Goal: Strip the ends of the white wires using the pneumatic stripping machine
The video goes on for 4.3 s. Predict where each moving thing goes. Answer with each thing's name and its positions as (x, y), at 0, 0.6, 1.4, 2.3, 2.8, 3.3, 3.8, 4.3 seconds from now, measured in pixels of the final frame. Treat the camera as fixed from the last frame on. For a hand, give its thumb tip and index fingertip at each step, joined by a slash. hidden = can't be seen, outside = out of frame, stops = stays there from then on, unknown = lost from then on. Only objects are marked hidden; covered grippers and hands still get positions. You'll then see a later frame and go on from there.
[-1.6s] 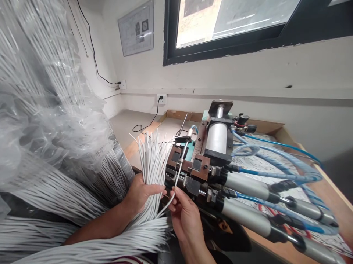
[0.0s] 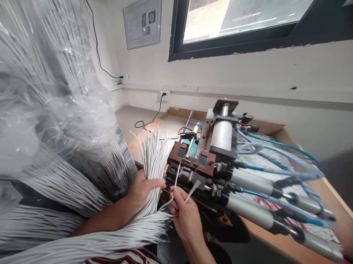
bundle of white wires: (154, 170) (154, 181) (147, 180) (152, 183) (158, 190) (160, 199) (155, 191) (155, 185)
red-handled scissors: (279, 211) (279, 211) (279, 211) (282, 219) (229, 261) (190, 256) (239, 245) (280, 236)
single white wire: (190, 194) (169, 206) (161, 209) (164, 217) (166, 229) (167, 237) (168, 225) (170, 210)
single white wire: (178, 176) (163, 189) hidden hidden hidden hidden hidden hidden
left hand: (166, 181)/(163, 176) (165, 197)/(164, 191) (160, 197)/(157, 192) (164, 198)/(164, 192) (170, 213)/(170, 207) (172, 224)/(172, 214) (168, 212)/(166, 207) (168, 200)/(165, 197)
right hand: (175, 188)/(171, 188) (159, 216)/(156, 222) (165, 220)/(160, 220) (271, 204)/(275, 223) (224, 260)/(219, 232) (177, 249)/(174, 231) unknown

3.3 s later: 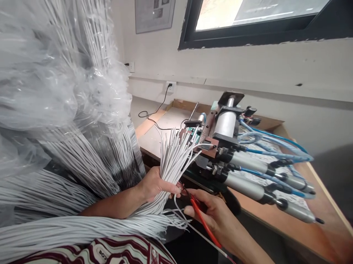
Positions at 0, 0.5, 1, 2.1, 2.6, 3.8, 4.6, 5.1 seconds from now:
bundle of white wires: (170, 172) (165, 166) (165, 161) (158, 143) (164, 161) (156, 160) (159, 151) (162, 148)
red-handled scissors: (199, 211) (244, 208) (273, 206) stops
single white wire: (176, 202) (177, 193) (178, 181) (188, 154) hidden hidden hidden hidden
single white wire: hidden hidden hidden hidden hidden (173, 153) (189, 152) (189, 166)
left hand: (181, 191)/(180, 185) (177, 182)/(175, 179) (177, 173)/(174, 172) (170, 148)/(167, 148) (176, 173)/(176, 169) (168, 168)/(165, 166) (172, 157)/(169, 156) (174, 157)/(172, 152)

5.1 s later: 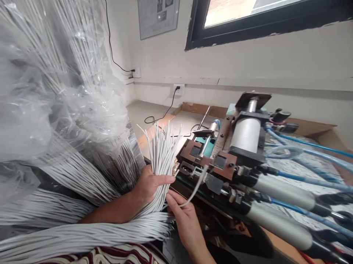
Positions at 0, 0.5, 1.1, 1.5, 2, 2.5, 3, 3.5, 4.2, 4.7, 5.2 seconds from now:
bundle of white wires: (162, 167) (169, 165) (174, 156) (186, 152) (189, 150) (182, 158) (165, 174) (165, 169) (170, 173) (171, 175) (167, 171)
single white wire: (196, 189) (221, 197) (233, 194) (241, 193) (244, 193) (229, 192) (220, 199) (224, 200) (222, 197) (219, 190) hidden
left hand: (176, 179)/(174, 172) (184, 176)/(181, 172) (191, 168)/(185, 166) (202, 163)/(196, 162) (207, 161)/(201, 163) (199, 172)/(193, 173) (181, 189)/(180, 182) (179, 180)/(177, 176) (184, 188)/(182, 185) (183, 191)/(182, 187) (181, 186)/(179, 181)
right hand: (168, 195)/(163, 190) (180, 193)/(172, 190) (188, 184)/(182, 186) (195, 184)/(191, 188) (197, 182)/(195, 186) (193, 181)/(186, 180) (191, 186)/(189, 185) (190, 185)/(190, 183) (186, 181)/(180, 181) (187, 183)/(181, 182) (191, 180)/(191, 184)

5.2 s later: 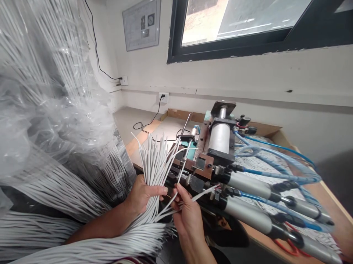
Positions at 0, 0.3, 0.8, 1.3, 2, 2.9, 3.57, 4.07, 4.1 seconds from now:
bundle of white wires: (154, 177) (155, 180) (150, 187) (150, 189) (142, 186) (154, 184) (153, 177) (153, 185) (152, 185)
left hand: (168, 191)/(166, 186) (168, 195)/(168, 190) (163, 200)/(161, 197) (163, 203)/(162, 198) (154, 195)/(154, 192) (166, 196)/(166, 192) (164, 187)/(162, 183) (165, 199)/(165, 195) (164, 198)/(164, 194)
right hand: (177, 183)/(177, 188) (174, 182)/(170, 183) (172, 199)/(168, 197) (172, 195)/(169, 191) (175, 191)/(173, 190) (169, 188)/(166, 187) (176, 184)/(176, 186) (170, 190)/(167, 189) (171, 190)/(169, 190)

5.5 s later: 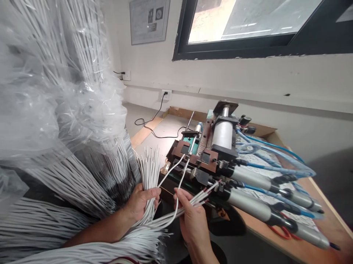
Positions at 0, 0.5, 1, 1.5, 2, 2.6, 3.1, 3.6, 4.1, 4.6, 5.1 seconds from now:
bundle of white wires: (150, 183) (151, 181) (153, 181) (156, 183) (161, 182) (161, 179) (162, 171) (165, 166) (165, 163) (166, 166) (162, 171)
single white wire: (181, 180) (190, 182) (185, 175) hidden hidden hidden hidden hidden hidden hidden hidden
single white wire: (170, 170) (171, 171) (172, 170) (178, 174) (187, 170) (186, 173) (211, 184) (214, 182) (211, 190) hidden hidden
left hand: (160, 190)/(159, 197) (162, 191)/(159, 198) (164, 191)/(161, 197) (167, 197)/(163, 197) (172, 192)/(171, 194) (171, 189)/(169, 184) (173, 180)/(171, 176) (177, 173)/(173, 169) (177, 172)/(174, 168) (179, 175)/(174, 170) (173, 180)/(170, 176)
right hand: (177, 188)/(177, 188) (182, 192)/(182, 190) (180, 185)/(179, 186) (167, 206)/(169, 211) (184, 181)/(178, 180) (185, 179)/(177, 180) (183, 183)/(178, 182) (185, 175)/(180, 177) (184, 183)/(181, 188) (184, 177)/(180, 182) (183, 188)/(179, 189)

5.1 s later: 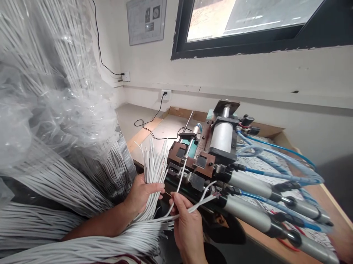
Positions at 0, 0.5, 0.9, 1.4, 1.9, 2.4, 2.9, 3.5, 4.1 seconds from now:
bundle of white wires: (154, 176) (155, 175) (155, 164) (162, 157) (163, 162) (157, 174) (158, 175) (157, 172) (155, 181)
left hand: (165, 185)/(162, 181) (165, 185)/(163, 178) (165, 171)/(163, 169) (174, 164)/(170, 161) (174, 171)/(170, 168) (170, 183)/(167, 181) (171, 185)/(168, 182) (170, 181)/(166, 175) (166, 190)/(163, 188)
right hand: (175, 194)/(172, 194) (163, 195)/(161, 193) (174, 189)/(174, 188) (179, 178)/(178, 181) (177, 179)/(173, 179) (179, 185)/(177, 190) (171, 181)/(168, 181) (178, 180)/(178, 182) (175, 201)/(173, 209)

